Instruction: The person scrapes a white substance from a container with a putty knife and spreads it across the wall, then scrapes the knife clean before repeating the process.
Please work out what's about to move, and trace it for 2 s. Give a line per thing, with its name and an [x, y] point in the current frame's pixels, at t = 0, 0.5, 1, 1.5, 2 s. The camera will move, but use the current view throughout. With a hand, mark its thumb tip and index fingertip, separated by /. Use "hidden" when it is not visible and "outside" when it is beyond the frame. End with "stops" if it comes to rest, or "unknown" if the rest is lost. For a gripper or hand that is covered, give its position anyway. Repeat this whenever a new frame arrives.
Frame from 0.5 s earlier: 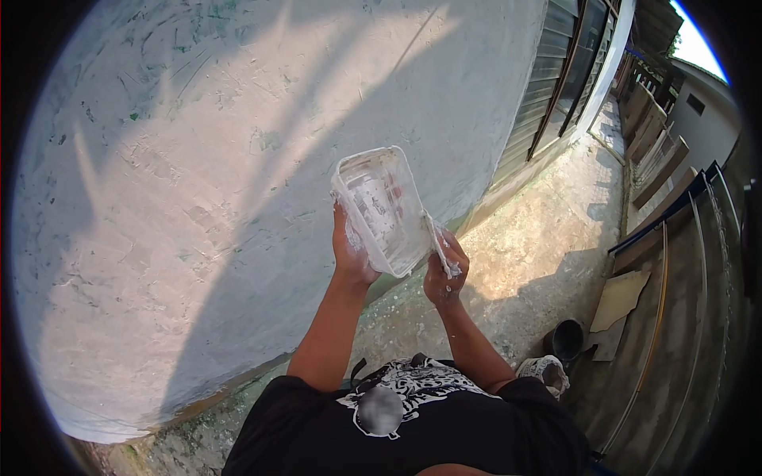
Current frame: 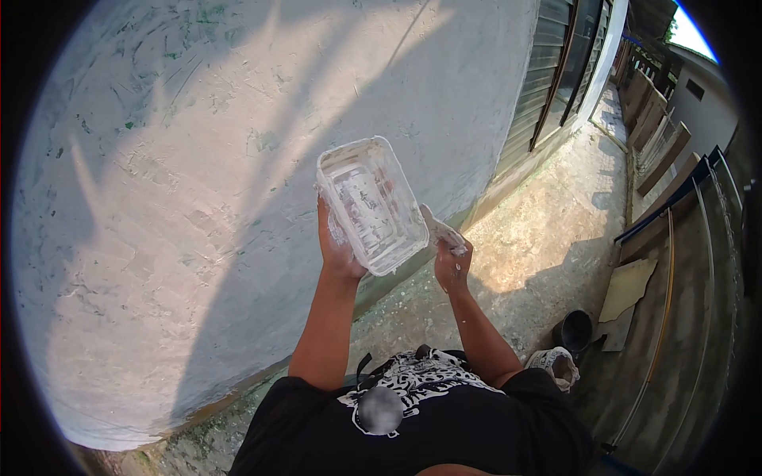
wide flat putty knife coated in white putty: [442, 231] [481, 253] [482, 255] [479, 248] [477, 243]
left hand: [320, 190]/[368, 169] [327, 192]/[373, 172] [326, 205]/[368, 177] [306, 206]/[347, 174] [306, 202]/[345, 169]
right hand: [439, 241]/[436, 233] [519, 254]/[498, 254] [508, 261]/[494, 259] [502, 260]/[490, 251] [513, 252]/[487, 246]

